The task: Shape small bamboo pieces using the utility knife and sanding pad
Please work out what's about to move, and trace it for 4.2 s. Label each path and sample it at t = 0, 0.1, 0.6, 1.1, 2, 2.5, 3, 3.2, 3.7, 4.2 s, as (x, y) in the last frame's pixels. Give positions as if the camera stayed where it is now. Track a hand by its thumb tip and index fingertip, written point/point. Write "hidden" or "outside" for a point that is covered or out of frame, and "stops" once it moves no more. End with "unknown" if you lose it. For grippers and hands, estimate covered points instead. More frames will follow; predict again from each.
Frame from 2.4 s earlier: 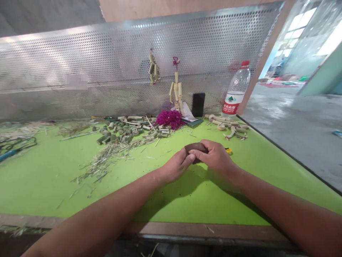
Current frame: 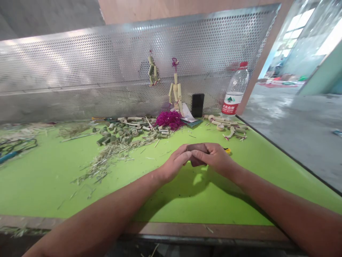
brown sanding pad: (197, 152) (197, 151) (201, 154) (199, 155) (199, 153) (207, 142) (204, 145) (196, 146) stops
yellow and black utility knife: (227, 151) (227, 151) (227, 151) (227, 151) (227, 151) (227, 151) (227, 151) (227, 151) (211, 157) (206, 149)
left hand: (191, 153)/(196, 155) (194, 153)/(200, 155) (193, 151)/(186, 159) (194, 153)/(194, 159) (195, 154)/(197, 155) (189, 151)/(195, 147) (185, 154)/(190, 154) (186, 153)/(193, 150) (183, 145)/(186, 138) (185, 150)/(183, 135)
right hand: (192, 153)/(189, 154) (191, 154)/(188, 154) (192, 154)/(191, 158) (190, 155)/(189, 158) (192, 153)/(196, 159) (205, 140)/(209, 143) (204, 143)/(209, 146) (205, 138)/(207, 129) (219, 156)/(210, 157) (208, 157)/(200, 152)

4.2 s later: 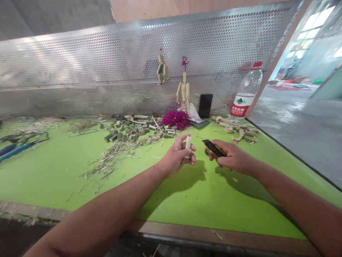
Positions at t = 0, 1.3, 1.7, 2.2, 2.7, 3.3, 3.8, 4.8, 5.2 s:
yellow and black utility knife: (217, 151) (208, 155) stops
left hand: (193, 151)/(191, 135) (199, 151)/(198, 144) (198, 150)/(198, 146) (198, 149)/(194, 154) (199, 149)/(199, 150) (198, 149)/(200, 149) (199, 150)/(195, 156) stops
right hand: (217, 159)/(208, 153) (203, 159)/(199, 149) stops

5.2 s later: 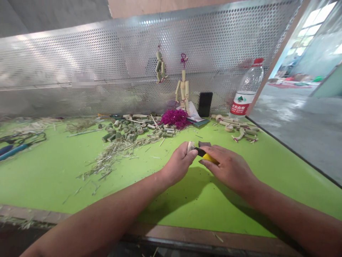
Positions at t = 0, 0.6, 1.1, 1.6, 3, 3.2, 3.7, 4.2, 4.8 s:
small pale bamboo piece: (190, 147) (191, 147) (190, 148) (189, 149) (184, 150) (187, 148) (196, 149) (202, 162) (199, 158)
yellow and black utility knife: (208, 157) (208, 157) (209, 156) (208, 156) (215, 147) (217, 148) (221, 151) (218, 150) (215, 151)
left hand: (198, 149)/(193, 155) (198, 149)/(199, 152) (197, 149)/(193, 156) (197, 148)/(190, 157) (183, 138)/(190, 144) (184, 139)/(190, 142) (198, 154)/(200, 150) (203, 172)/(210, 153) (204, 177)/(203, 147)
right hand: (203, 159)/(199, 148) (202, 161)/(197, 149) (202, 160)/(199, 147) (202, 159)/(199, 147) (206, 148)/(206, 141) (203, 152)/(205, 147) (203, 152)/(210, 154) (204, 153)/(207, 153) (202, 153)/(206, 145)

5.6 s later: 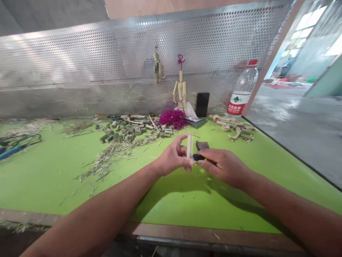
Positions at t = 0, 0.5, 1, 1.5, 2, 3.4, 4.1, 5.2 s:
brown sanding pad: (202, 146) (202, 146) (202, 146) (202, 146) (202, 146) (202, 146) (202, 150) (227, 156)
small pale bamboo piece: (190, 148) (191, 149) (192, 149) (192, 149) (192, 150) (189, 150) (192, 148) (192, 141)
yellow and black utility knife: (205, 160) (204, 161) (206, 159) (207, 158) (206, 160) (222, 143) (246, 156) (246, 156)
left hand: (195, 164)/(190, 136) (197, 165)/(191, 137) (198, 165)/(191, 136) (198, 164)/(192, 137) (197, 165)/(193, 137) (192, 151)/(193, 138) (195, 157)/(194, 137) (196, 149)/(197, 144)
right hand: (198, 162)/(197, 163) (198, 164)/(198, 166) (198, 161)/(201, 164) (199, 158)/(201, 160) (198, 162)/(203, 165) (220, 146)/(221, 145) (204, 148)/(202, 140) (202, 138)/(201, 138)

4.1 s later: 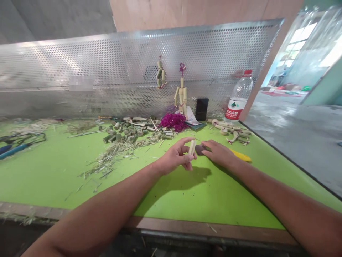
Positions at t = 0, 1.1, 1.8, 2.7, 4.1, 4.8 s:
brown sanding pad: (200, 149) (212, 145) (207, 151) (221, 143) (226, 142) (217, 150)
small pale bamboo piece: (192, 149) (192, 143) (195, 149) (195, 143) (201, 145) (199, 148)
left hand: (194, 156)/(194, 138) (196, 150)/(196, 146) (199, 155)/(200, 152) (199, 150)/(198, 149) (204, 152)/(205, 149) (206, 149)/(202, 153)
right hand: (203, 151)/(201, 142) (201, 140)/(200, 141) (198, 145)/(203, 152) (209, 134)/(208, 140) (211, 132)/(214, 139) (202, 141)/(208, 148)

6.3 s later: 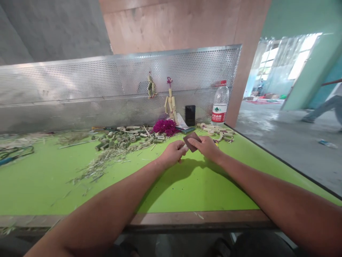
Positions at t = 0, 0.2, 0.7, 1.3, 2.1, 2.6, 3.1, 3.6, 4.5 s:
brown sanding pad: (192, 141) (200, 136) (200, 136) (197, 137) (194, 139) (200, 136) (195, 139) (191, 145) (194, 140)
right hand: (189, 139)/(198, 148) (196, 133)/(200, 143) (196, 133)/(201, 143) unknown

